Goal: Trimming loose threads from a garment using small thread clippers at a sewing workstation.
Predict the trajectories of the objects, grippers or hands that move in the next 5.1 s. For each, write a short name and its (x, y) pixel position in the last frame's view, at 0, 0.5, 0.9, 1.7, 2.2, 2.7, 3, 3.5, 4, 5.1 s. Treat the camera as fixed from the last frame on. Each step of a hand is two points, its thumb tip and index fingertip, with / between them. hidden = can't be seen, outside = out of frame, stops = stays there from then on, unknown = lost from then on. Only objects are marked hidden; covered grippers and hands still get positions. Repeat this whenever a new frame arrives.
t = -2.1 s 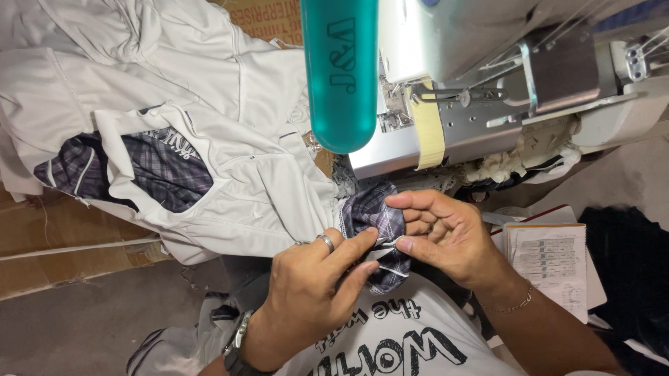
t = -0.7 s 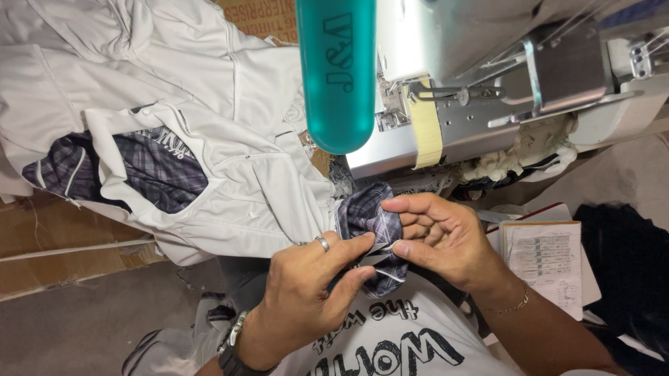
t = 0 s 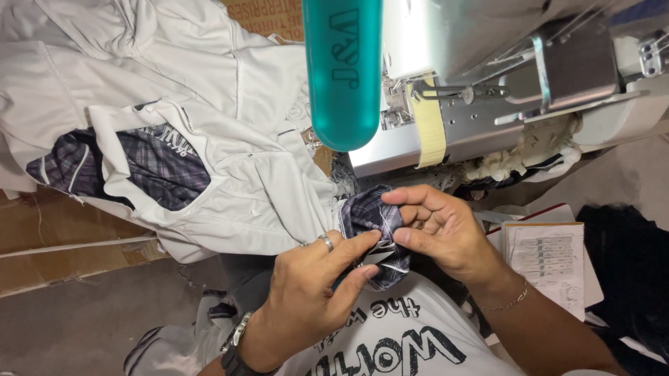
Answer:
left hand: (374, 265)/(377, 233) (373, 264)/(375, 230) (374, 265)/(375, 231) (372, 266)/(376, 235) (374, 268)/(369, 248) (371, 267)/(371, 237) (372, 267)/(372, 236) (371, 266)/(371, 237) (367, 274)/(370, 247) (367, 251)/(372, 234)
right hand: (396, 234)/(385, 199) (397, 234)/(384, 195) (397, 234)/(384, 196) (396, 236)/(382, 198) (390, 241)/(377, 207) (392, 237)/(381, 202) (393, 238)/(382, 202) (392, 238)/(382, 203) (388, 242)/(377, 208) (388, 238)/(372, 208)

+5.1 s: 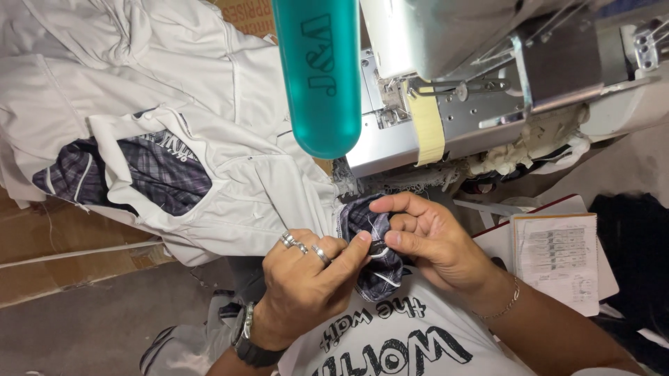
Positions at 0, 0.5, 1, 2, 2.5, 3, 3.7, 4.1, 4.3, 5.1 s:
small metal thread clippers: (369, 254) (345, 240) (357, 247) (356, 243) (359, 241) (354, 240) (359, 241) (332, 228) (326, 225) (324, 215)
left hand: (366, 252)/(370, 235) (349, 246)/(348, 225) (360, 254)/(358, 227) (351, 245)/(355, 227) (357, 245)/(357, 225) (353, 245)/(353, 224) (360, 243)/(361, 225) (334, 232)/(334, 213) (330, 233)/(333, 210) (339, 212)/(335, 215)
right hand: (388, 237)/(372, 207) (384, 238)/(374, 201) (386, 236)/(375, 201) (384, 235)/(373, 202) (382, 237)/(374, 203) (384, 233)/(375, 200) (384, 235)/(372, 203) (384, 231)/(375, 199) (387, 226)/(378, 193) (390, 229)/(382, 198)

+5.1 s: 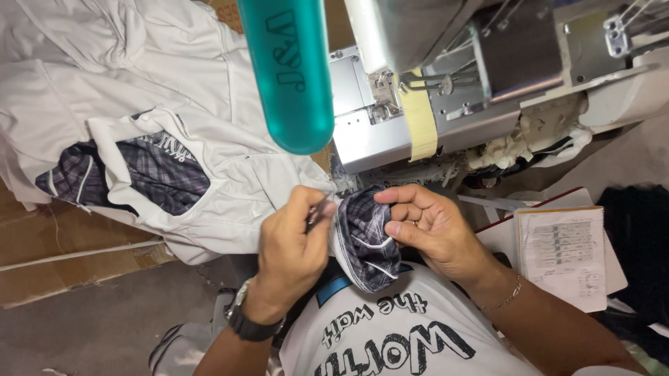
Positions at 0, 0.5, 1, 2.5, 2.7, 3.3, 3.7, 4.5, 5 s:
small metal thread clippers: (318, 213) (366, 250) (365, 249) (361, 249) (362, 249) (361, 250) (354, 254) (333, 266) (360, 246)
left hand: (332, 210)/(329, 213) (369, 257)/(367, 231) (369, 255)/(365, 228) (362, 256)/(364, 231) (363, 255)/(363, 231) (354, 257)/(364, 237) (361, 266)/(359, 247) (324, 272)/(344, 262) (367, 251)/(361, 228)
right hand: (384, 226)/(376, 194) (394, 232)/(382, 195) (390, 237)/(389, 194) (389, 239)/(385, 195) (389, 240)/(387, 196) (388, 242)/(383, 198) (387, 250)/(383, 203) (382, 250)/(375, 215) (386, 243)/(381, 202)

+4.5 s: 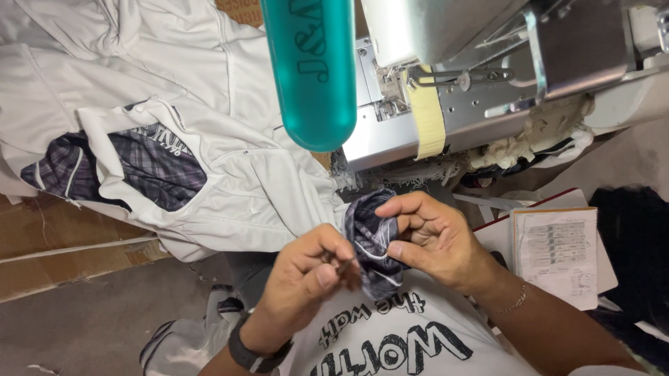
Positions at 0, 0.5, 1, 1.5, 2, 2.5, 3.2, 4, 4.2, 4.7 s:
small metal thread clippers: (340, 266) (367, 246) (371, 247) (331, 236) (333, 231) (324, 193) (328, 224) (383, 248) stops
left hand: (332, 272)/(350, 262) (374, 252)/(368, 228) (370, 243)/(374, 230) (342, 242)/(340, 219) (345, 240)/(339, 218) (323, 200)/(320, 190) (339, 216)/(340, 158) (387, 255)/(381, 227) stops
right hand: (387, 250)/(380, 214) (391, 243)/(386, 202) (391, 244)/(386, 203) (391, 233)/(385, 197) (392, 237)/(390, 191) (401, 239)/(397, 183) (401, 235)/(389, 198) (401, 237)/(395, 199) stops

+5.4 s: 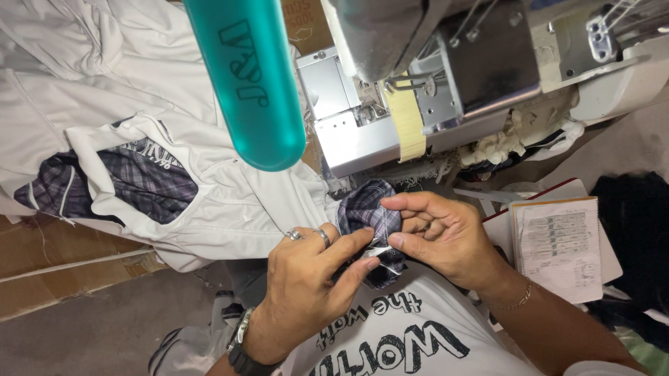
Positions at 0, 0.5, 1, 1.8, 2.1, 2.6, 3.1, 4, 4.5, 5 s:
small metal thread clippers: (370, 251) (367, 251) (361, 255) (374, 247) (374, 246) (335, 237) (371, 255) (367, 255) (370, 253) (366, 257)
left hand: (375, 258)/(369, 230) (368, 256)/(373, 238) (367, 262)/(364, 246) (373, 250)/(371, 233) (370, 243)/(370, 233) (343, 241)/(339, 216) (374, 258)/(371, 235) stops

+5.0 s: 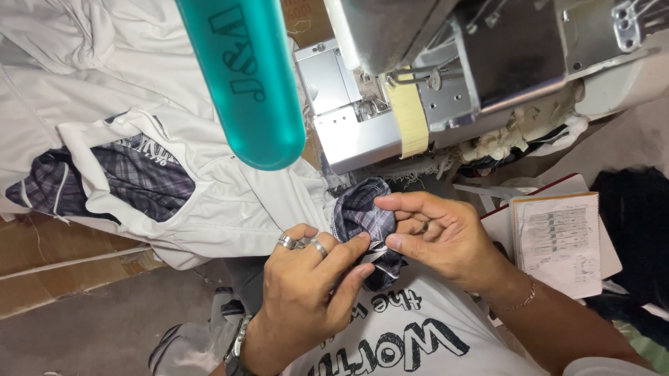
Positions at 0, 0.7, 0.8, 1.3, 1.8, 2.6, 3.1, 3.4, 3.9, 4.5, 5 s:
small metal thread clippers: (365, 257) (367, 255) (367, 255) (366, 255) (366, 253) (364, 253) (365, 254) (363, 254) (364, 255) (366, 250) (355, 243)
left hand: (370, 262)/(367, 237) (369, 261)/(366, 236) (369, 260)/(366, 234) (369, 260)/(366, 235) (366, 258)/(365, 233) (364, 258)/(366, 235) (366, 260)/(366, 234) (364, 260)/(364, 236) (368, 261)/(362, 240) (373, 258)/(362, 241) (361, 253)/(351, 232)

